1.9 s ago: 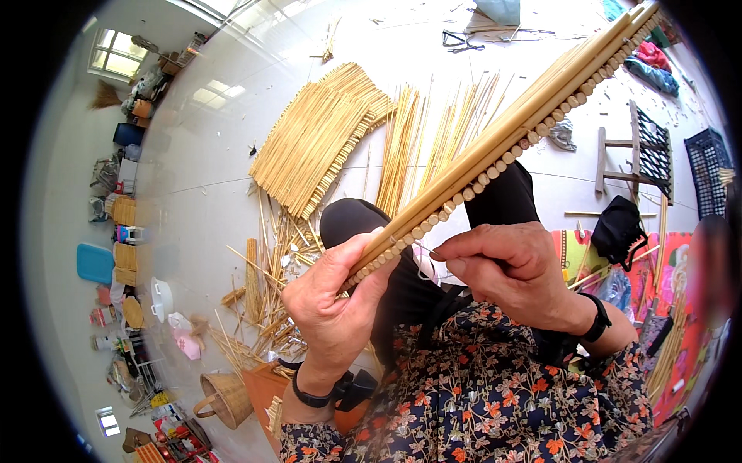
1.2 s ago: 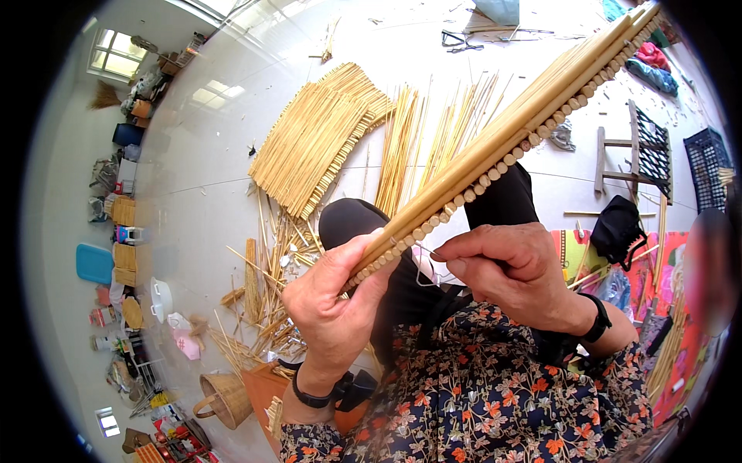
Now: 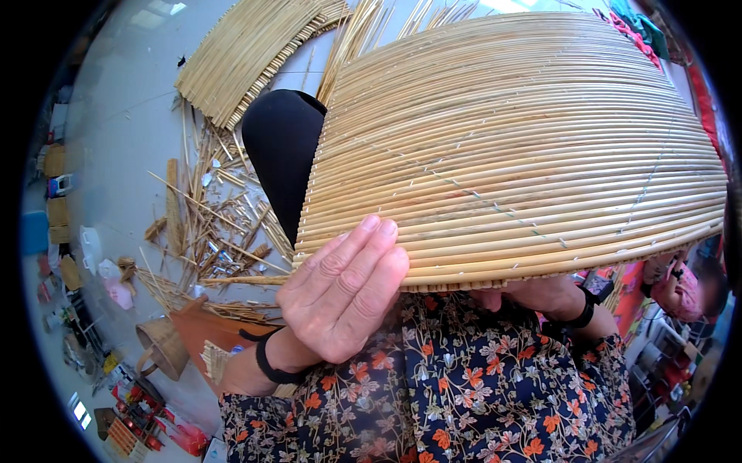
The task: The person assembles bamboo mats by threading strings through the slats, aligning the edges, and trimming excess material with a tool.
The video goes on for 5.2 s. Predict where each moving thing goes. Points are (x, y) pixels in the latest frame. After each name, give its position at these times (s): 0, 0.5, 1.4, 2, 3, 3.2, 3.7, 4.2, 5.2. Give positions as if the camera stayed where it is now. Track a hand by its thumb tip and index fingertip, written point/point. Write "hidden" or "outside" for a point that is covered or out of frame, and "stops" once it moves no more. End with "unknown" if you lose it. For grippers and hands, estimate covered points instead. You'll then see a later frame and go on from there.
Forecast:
bamboo slat mat: (499, 145) (498, 144) (505, 139) (513, 136) (535, 139) (513, 129) (504, 130) (506, 127) (411, 74)
left hand: (395, 266)/(398, 250) (396, 267)/(400, 247) (405, 258)/(410, 243) (401, 261)/(408, 245) (407, 256)/(417, 236) (417, 247)/(428, 223) (424, 248)/(438, 222) (425, 248)/(437, 219) (364, 208)/(367, 191)
right hand: (473, 280)/(471, 295) (462, 274)/(461, 283) (480, 256)/(469, 236) (467, 262)/(459, 257) (454, 249)/(447, 266) (474, 269)/(458, 230) (475, 234)/(462, 210) (487, 238)/(457, 222) (396, 218)/(391, 209)

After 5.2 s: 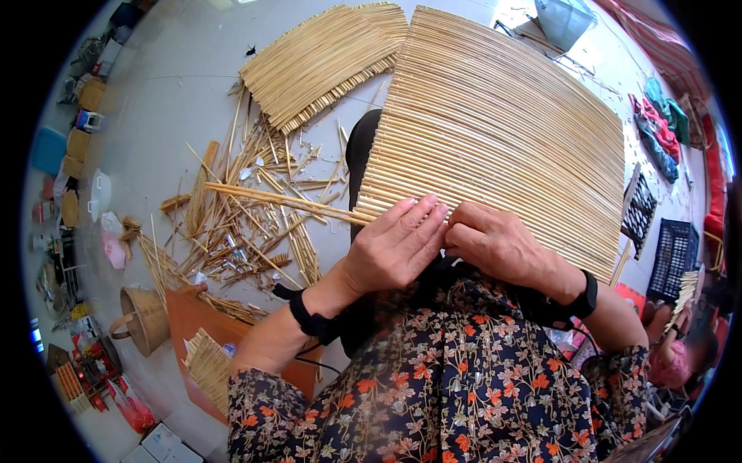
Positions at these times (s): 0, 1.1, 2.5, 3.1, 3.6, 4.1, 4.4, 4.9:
bamboo slat mat: (501, 139) (499, 138) (483, 156) (481, 156) (480, 156) (477, 155) (487, 158) (513, 166)
needle with white string: hidden (468, 208) (454, 219) (455, 219) (454, 219) (461, 221) (471, 229) (494, 251)
left hand: (433, 239)/(440, 225) (389, 253)/(391, 235) (398, 225)/(398, 214) (399, 227)/(399, 216) (398, 227)/(399, 216) (401, 230)/(401, 218) (395, 258)/(383, 242) (450, 235)/(455, 220)
right hand: (459, 253)/(460, 244) (491, 181)/(491, 193) (453, 245)/(442, 236) (453, 244)/(439, 237) (452, 243)/(439, 239) (458, 260)/(458, 258) (459, 257)/(460, 258) (517, 244)/(511, 246)

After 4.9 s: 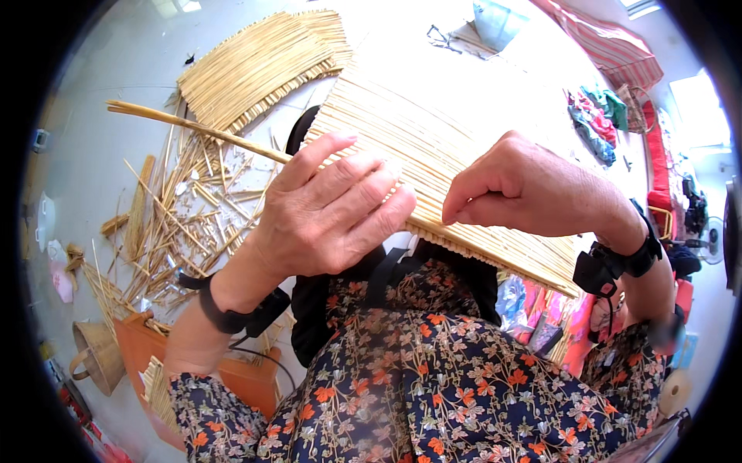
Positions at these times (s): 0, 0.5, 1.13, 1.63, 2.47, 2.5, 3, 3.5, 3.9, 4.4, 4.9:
bamboo slat mat: (452, 139) (472, 138) (511, 111) (498, 119) (475, 121) (489, 129) (492, 140) (499, 139) (501, 140) (516, 119) (490, 97)
needle with white string: (442, 223) (482, 216) (518, 105) hidden hidden hidden (453, 165) (488, 214) (468, 231) (488, 218) (449, 112)
left hand: (394, 213)/(398, 197) (430, 208)/(427, 181) (474, 125)/(470, 79) (462, 122)/(461, 80) (428, 144)/(413, 108) (434, 153)/(422, 117) (444, 206)/(445, 179) (455, 199)/(444, 168) (454, 194)/(444, 165) (446, 113)/(450, 85) (423, 76)/(410, 55)
right hand: (464, 213)/(458, 217) (507, 209)/(506, 207) (531, 102)/(528, 99) (511, 110)/(510, 107) (510, 193)/(511, 150) (507, 216)/(505, 184) (454, 217)/(441, 194) (509, 231)/(511, 231) (497, 247)/(497, 248) (523, 233)/(524, 238) (459, 127)/(452, 125)

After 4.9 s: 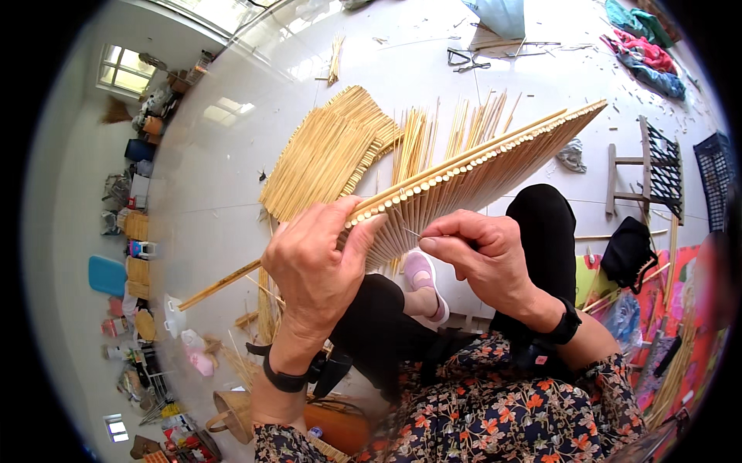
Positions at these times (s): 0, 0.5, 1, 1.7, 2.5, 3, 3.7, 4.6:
bamboo slat mat: (458, 185) (460, 186) (460, 188) (474, 206) (479, 272) (469, 282) (469, 286) hidden
needle with white string: (415, 235) (410, 231) (409, 231) (421, 257) hidden hidden hidden hidden
left hand: (373, 218)/(353, 205) (374, 223)/(356, 208) (378, 226)/(359, 210) (393, 259)/(374, 239) (402, 368)/(408, 353) (410, 374)/(412, 362) (413, 376)/(416, 362) unknown
right hand: (429, 246)/(424, 244) (428, 242)/(419, 229) (427, 242)/(417, 227) (441, 269)/(429, 262) (466, 362)/(459, 359) (467, 375)/(469, 379) (471, 370)/(473, 383) (478, 367)/(485, 388)

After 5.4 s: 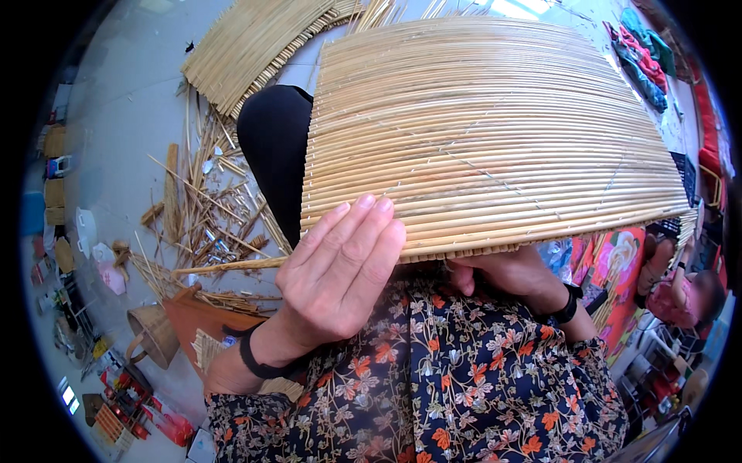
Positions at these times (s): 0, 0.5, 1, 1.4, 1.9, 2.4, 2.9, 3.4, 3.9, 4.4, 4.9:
bamboo slat mat: (481, 133) (491, 134) (496, 110) (438, 79) (434, 76) (432, 72) (454, 78) (428, 108) (424, 113) (423, 94) (419, 96)
needle with white string: hidden hidden hidden hidden hidden hidden (296, 169) (336, 134) (300, 90) (379, 164) (382, 164)
left hand: (382, 247)/(393, 223) (390, 249)/(402, 223) (384, 220)/(401, 198) (337, 187)/(352, 169) (305, 191)/(303, 170) (333, 168)/(340, 164) (337, 160)/(344, 162) (331, 164)/(335, 164) stops
right hand: (449, 255)/(444, 262) (470, 243)/(458, 253) (491, 223)/(449, 199) (451, 205)/(446, 184) (369, 192)/(365, 181) (378, 201)/(375, 187) (255, 113)/(276, 130) outside (342, 28)/(343, 35) (406, 198)/(390, 190) (409, 198)/(391, 188)

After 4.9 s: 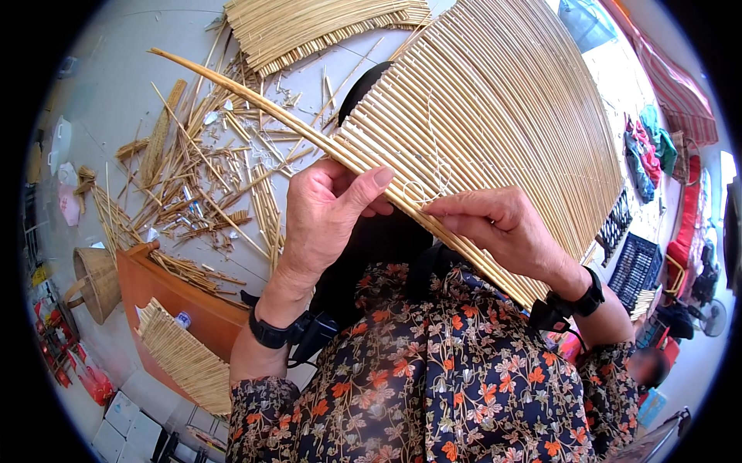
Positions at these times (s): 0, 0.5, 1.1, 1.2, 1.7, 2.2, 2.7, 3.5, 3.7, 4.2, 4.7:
bamboo slat mat: (493, 139) (492, 139) (490, 138) (490, 138) (489, 134) (478, 132) (508, 138) (530, 151) (527, 160) (595, 184) (549, 177)
needle with white string: (429, 185) (429, 184) (428, 185) (428, 185) (425, 184) (407, 179) (472, 187) (496, 203) (498, 206) (513, 200) (533, 192)
right hand: (446, 225)/(429, 210) (446, 223)/(428, 210) (445, 221)/(427, 208) (444, 220)/(428, 209) (444, 228)/(452, 230) (424, 209)/(428, 213) (499, 210)/(485, 208) (522, 247)/(508, 240) (539, 244)/(522, 234) (620, 165)/(598, 164) (576, 213)/(552, 205)

